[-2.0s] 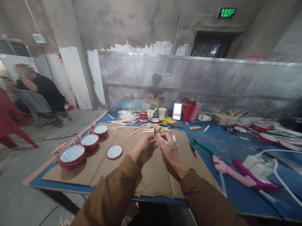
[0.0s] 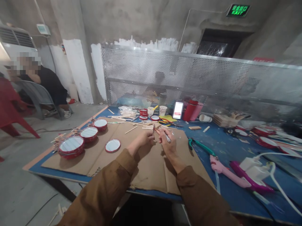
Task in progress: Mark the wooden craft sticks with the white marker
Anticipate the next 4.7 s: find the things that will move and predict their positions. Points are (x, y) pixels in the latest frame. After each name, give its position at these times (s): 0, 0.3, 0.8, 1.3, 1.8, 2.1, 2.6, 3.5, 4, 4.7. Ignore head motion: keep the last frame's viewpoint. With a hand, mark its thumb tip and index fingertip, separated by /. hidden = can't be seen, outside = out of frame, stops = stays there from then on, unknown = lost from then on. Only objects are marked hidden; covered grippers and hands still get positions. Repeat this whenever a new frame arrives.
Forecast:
white marker: (167, 137) (169, 137) (173, 133) (170, 135) (170, 135) (170, 136) (169, 139) (167, 139) stops
right hand: (160, 128)/(157, 132) (162, 127)/(159, 131) (167, 124)/(165, 130) (164, 127)/(165, 129) (162, 128)/(165, 132) (161, 127)/(164, 132) (160, 131)/(162, 136) (158, 130)/(160, 135) stops

